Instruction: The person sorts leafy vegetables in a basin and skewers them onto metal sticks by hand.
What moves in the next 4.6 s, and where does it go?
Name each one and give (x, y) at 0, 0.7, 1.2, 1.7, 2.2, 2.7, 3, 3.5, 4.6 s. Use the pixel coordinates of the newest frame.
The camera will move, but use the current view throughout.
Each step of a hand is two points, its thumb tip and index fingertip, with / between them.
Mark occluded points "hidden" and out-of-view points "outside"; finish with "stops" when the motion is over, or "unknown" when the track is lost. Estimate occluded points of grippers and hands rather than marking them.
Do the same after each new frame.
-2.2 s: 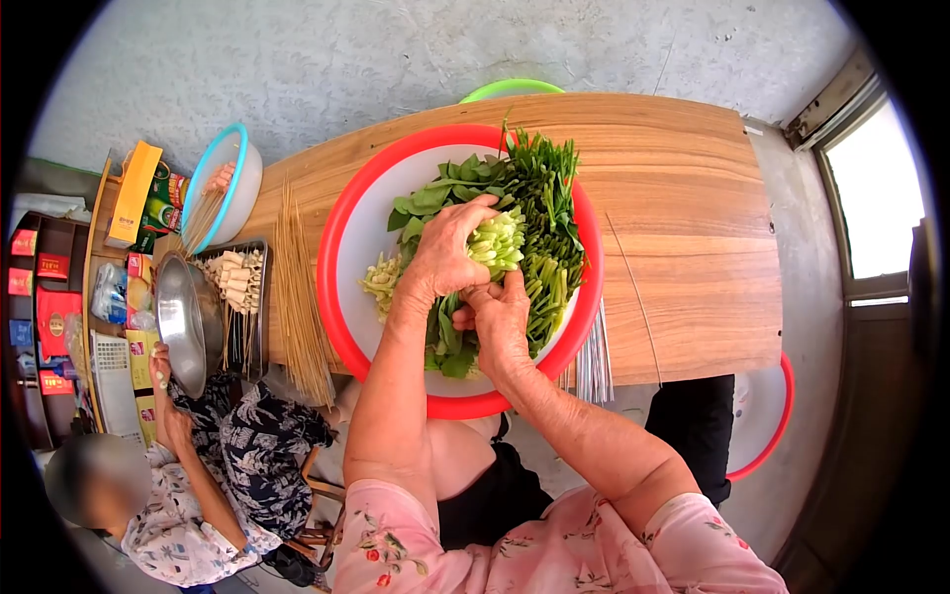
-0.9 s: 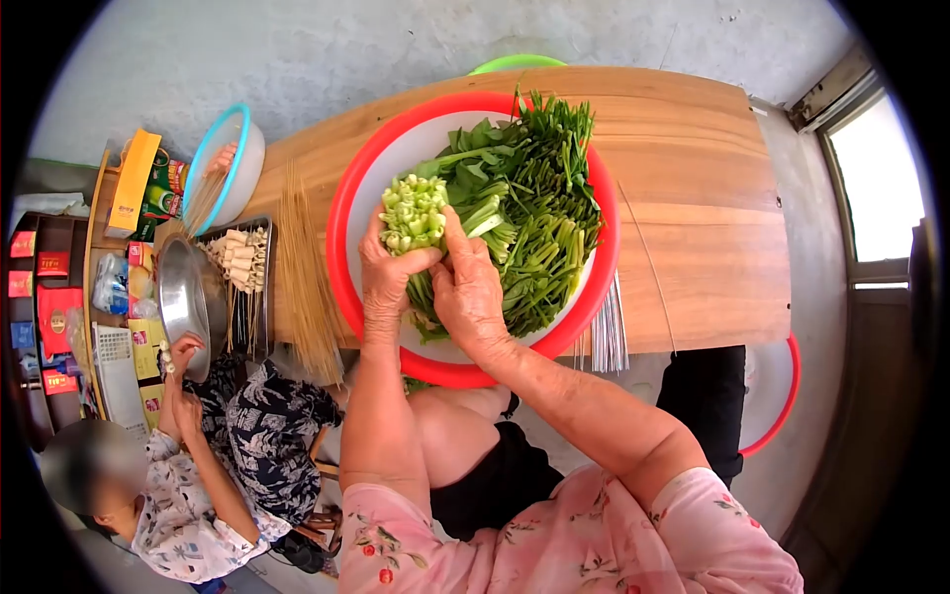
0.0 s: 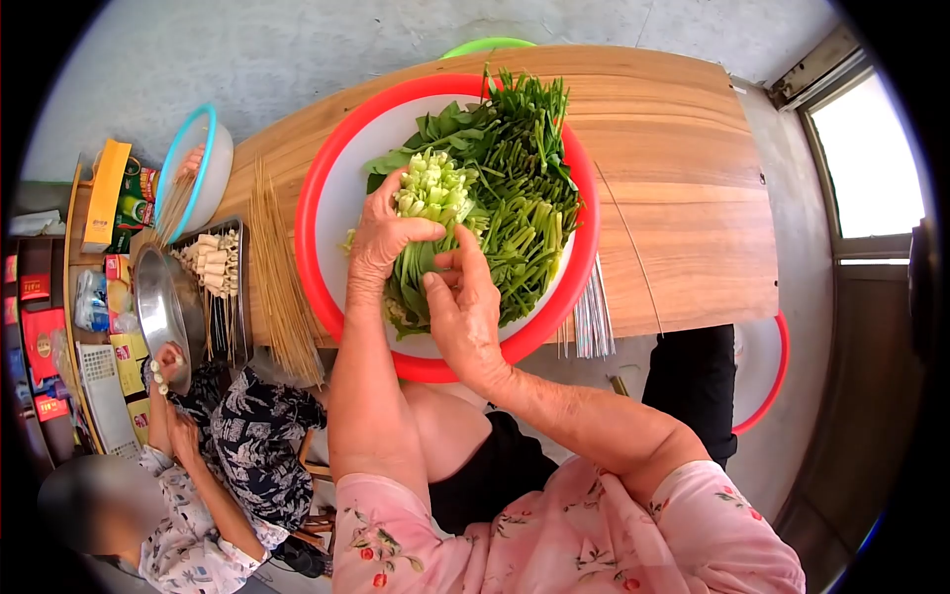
bunch of bok choy: (427, 215) (428, 221) (425, 221) (425, 218) (426, 212) (426, 208) (428, 206) (415, 216) (333, 222)
left hand: (437, 226)/(425, 170) (430, 225)/(421, 174) (426, 224)/(420, 176) (425, 223)/(418, 176) (424, 221)/(415, 174) (429, 215)/(428, 172) (427, 212)/(427, 171) (418, 228)/(425, 176) (318, 305)/(310, 189)
right hand: (431, 283)/(471, 227) (447, 255)/(482, 215) (449, 264)/(485, 215) (426, 262)/(476, 224) (417, 247)/(469, 218) (434, 237)/(479, 194) (432, 233)/(485, 190) (423, 247)/(459, 185) (373, 312)/(376, 192)

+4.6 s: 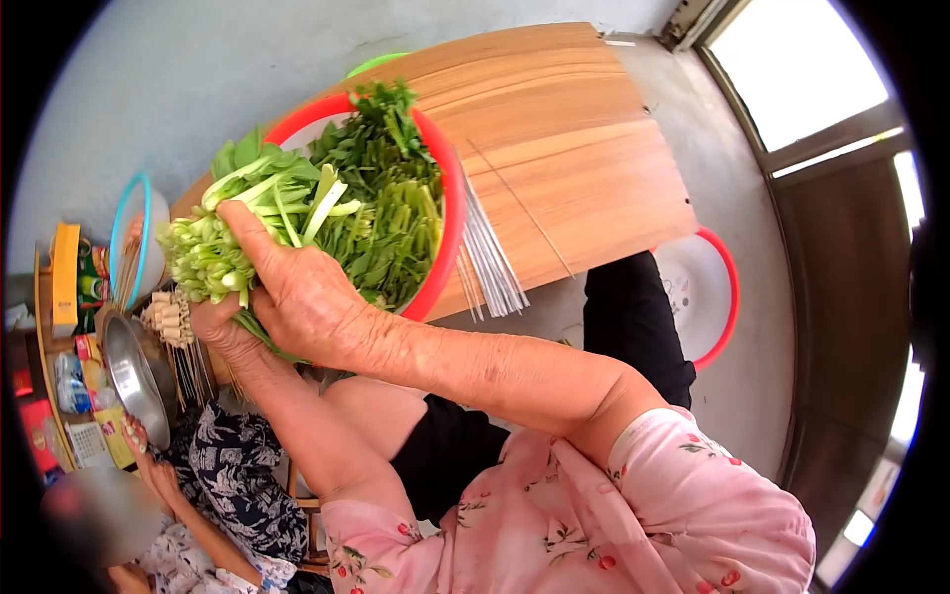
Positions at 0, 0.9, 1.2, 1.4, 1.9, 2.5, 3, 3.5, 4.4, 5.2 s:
bunch of bok choy: (237, 238) (688, 197) (713, 278) (703, 300) (678, 267) stops
single bok choy stalk: hidden hidden hidden hidden hidden hidden hidden hidden (304, 229) (460, 285)
left hand: (226, 294)/(215, 214) (749, 235)/(740, 170) (746, 281)/(747, 254) (732, 297)/(728, 274) (714, 322)/(712, 284) (682, 297)/(685, 281) (323, 280)/(315, 272) (340, 227)/(331, 221) (302, 237)/(306, 228) (457, 295)/(464, 296)
right hand: (260, 288)/(243, 195) (740, 248)/(769, 200) (742, 289)/(743, 257) (725, 308)/(722, 280) (692, 327)/(693, 313) (679, 311)/(679, 305) (668, 267)/(666, 254) (653, 264)/(651, 256) (655, 256)/(655, 249) (464, 295)/(452, 266)

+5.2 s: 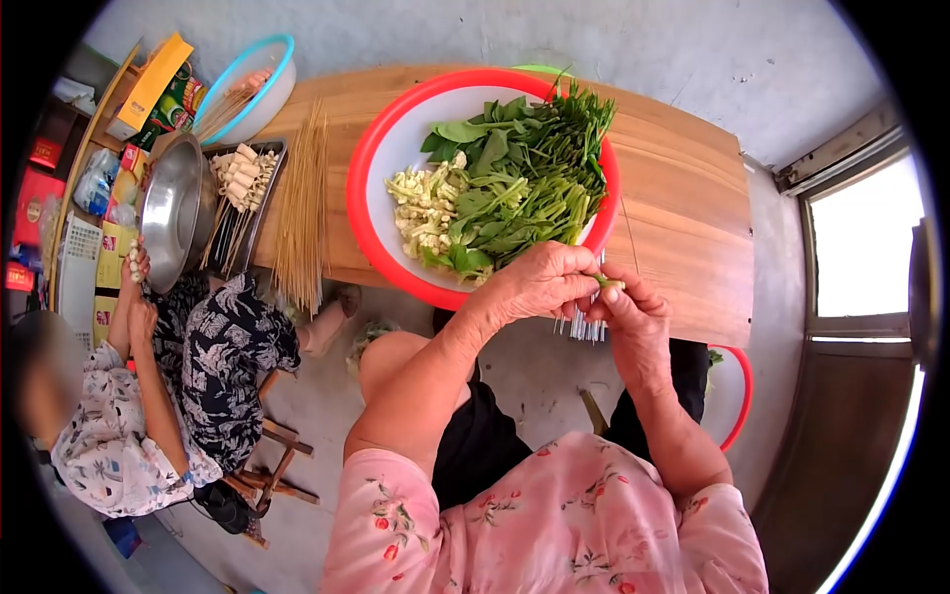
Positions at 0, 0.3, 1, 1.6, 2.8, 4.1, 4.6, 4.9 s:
red-rimmed basin of mixed greens: (482, 189) (482, 189) (482, 189) (482, 189) (475, 176) (382, 150) (348, 156) (346, 156)
single bok choy stalk: (604, 284) (577, 283) (576, 344) (598, 320) hidden hidden hidden hidden
single bok choy stalk: hidden hidden (475, 121) (517, 152) hidden hidden hidden hidden
left hand: (600, 290)/(598, 295) (512, 164)/(501, 157) (479, 140)/(460, 119) (512, 168)/(508, 163) (491, 255)/(488, 259) (382, 224)/(379, 216) (344, 221)/(348, 211) (321, 202)/(338, 202)
right hand: (607, 293)/(603, 266) (619, 272)/(609, 274) (602, 336)/(597, 336) (624, 311)/(619, 307) (699, 422)/(691, 421) (697, 423)/(687, 414) (694, 416)/(682, 415) (676, 428)/(668, 430)

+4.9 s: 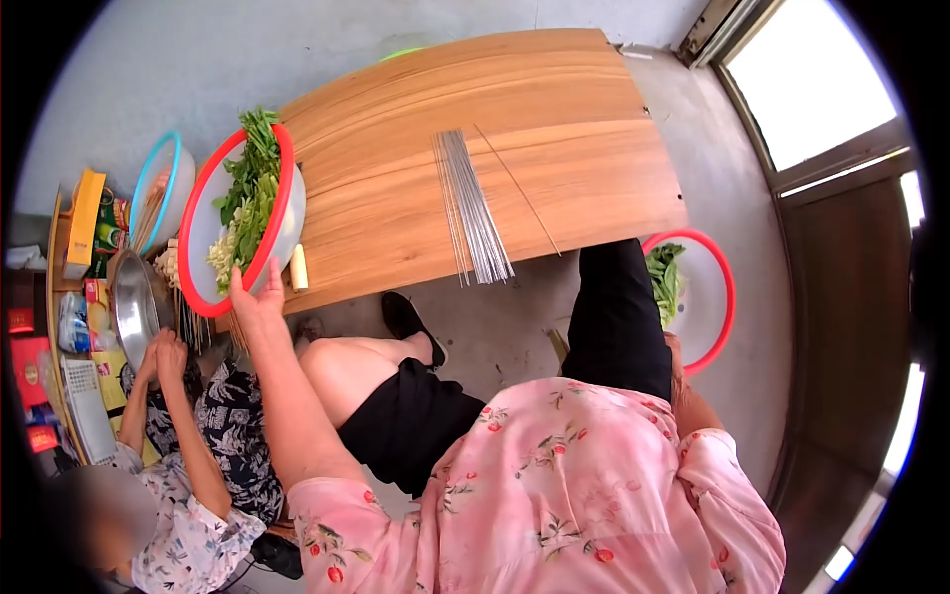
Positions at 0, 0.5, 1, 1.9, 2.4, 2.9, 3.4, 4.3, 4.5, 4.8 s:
red-rimmed basin with cartoon print: (686, 300) (679, 302) (683, 301) (755, 276) (702, 153) (467, 148) (440, 182) (375, 292) stops
bundle of metal skewers: (472, 208) (472, 208) (495, 209) (483, 175) (513, 171) (550, 272) stops
left hand: (231, 264)/(249, 257) (558, 226)/(546, 196) (499, 222)/(451, 198) (498, 233)/(485, 202) (538, 222)/(529, 200) (538, 250)/(535, 231) (513, 348)/(511, 316) (463, 333)/(455, 317) stops
right hand: (656, 334)/(650, 339) (670, 363)/(665, 371) (668, 356)/(657, 354) (723, 329)/(719, 333) (712, 261)/(710, 255) (549, 214)/(540, 210) (517, 224)/(506, 226) outside outside unknown

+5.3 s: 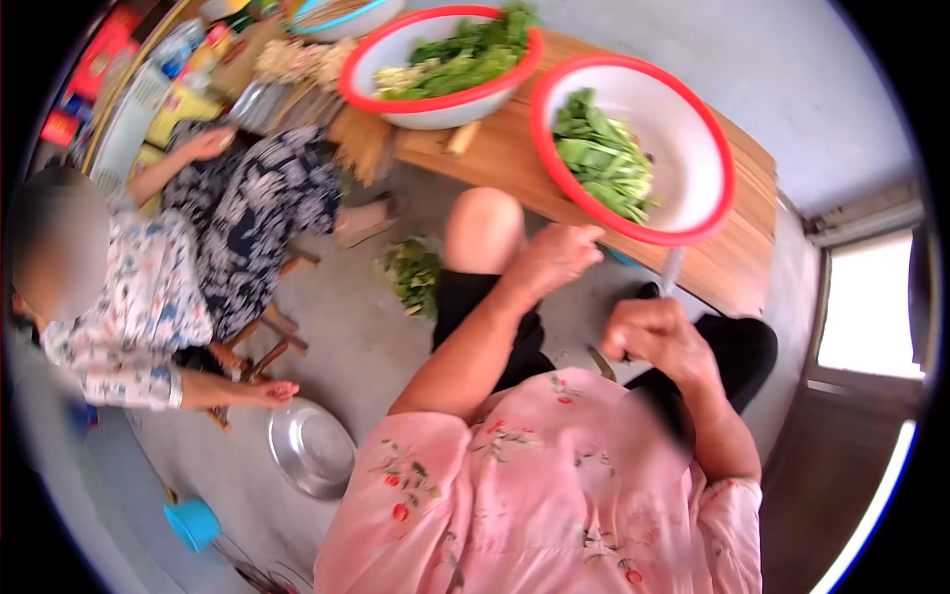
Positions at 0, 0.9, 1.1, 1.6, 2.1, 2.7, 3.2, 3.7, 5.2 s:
red-rimmed basin with cartoon print: (632, 150) (677, 159) (671, 159) (661, 159) (657, 157) (643, 156) (645, 164) stops
bundle of metal skewers: (669, 270) (674, 265) (675, 263) (679, 259) (710, 242) (687, 267) (683, 280) stops
left hand: (598, 255)/(598, 233) (610, 184)/(593, 187) (606, 183)/(598, 191) (607, 187)/(599, 191) (609, 195)/(608, 198) (616, 192)/(616, 196) (569, 191)/(574, 188) (365, 187)/(370, 194) (406, 208)/(406, 211)
right hand: (612, 335)/(618, 353) (683, 280)/(672, 288) (679, 267)/(662, 284) (658, 262)/(650, 276) (671, 274)/(660, 282) (677, 272)/(663, 280) (634, 291)/(629, 292) (618, 294)/(614, 297) (609, 287)/(605, 290)

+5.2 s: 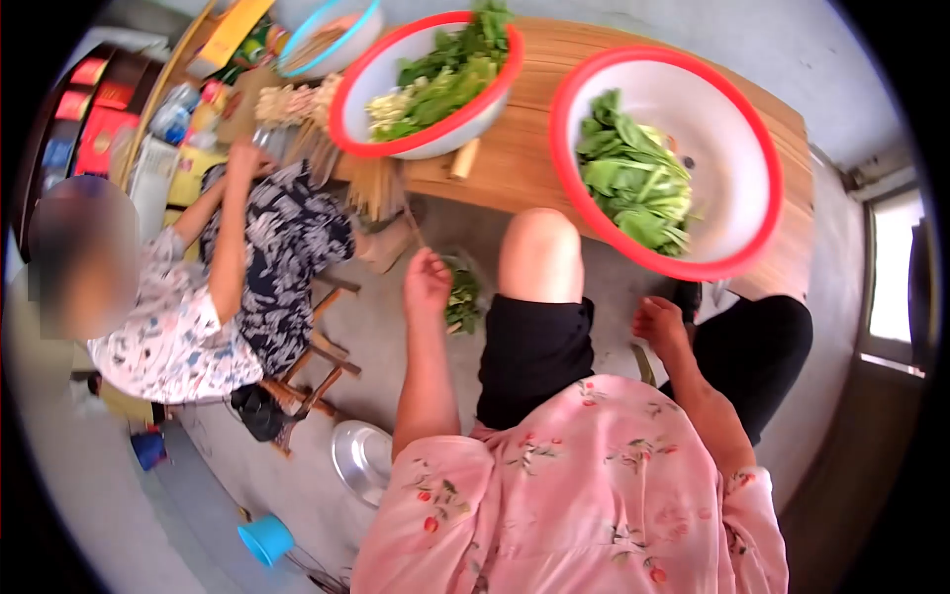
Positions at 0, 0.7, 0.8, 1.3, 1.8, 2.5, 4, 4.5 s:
single metal skewer: hidden hidden hidden (412, 204) (425, 264) hidden (694, 115) (694, 111)
single bok choy stalk: hidden hidden hidden hidden hidden hidden (658, 115) (675, 100)
left hand: (423, 249)/(423, 252) (381, 217)/(386, 224) (390, 221)/(396, 228) (410, 212)/(411, 217) (423, 342)/(426, 344) (648, 320)/(641, 333) (659, 84)/(664, 90) (666, 83)/(674, 95)
right hand: (643, 299)/(639, 301) (652, 309)/(649, 310) (652, 309)/(648, 311) (651, 311)/(649, 313) (647, 309)/(644, 310) (812, 315)/(792, 290) (714, 167)/(701, 155) (716, 164)/(702, 147)

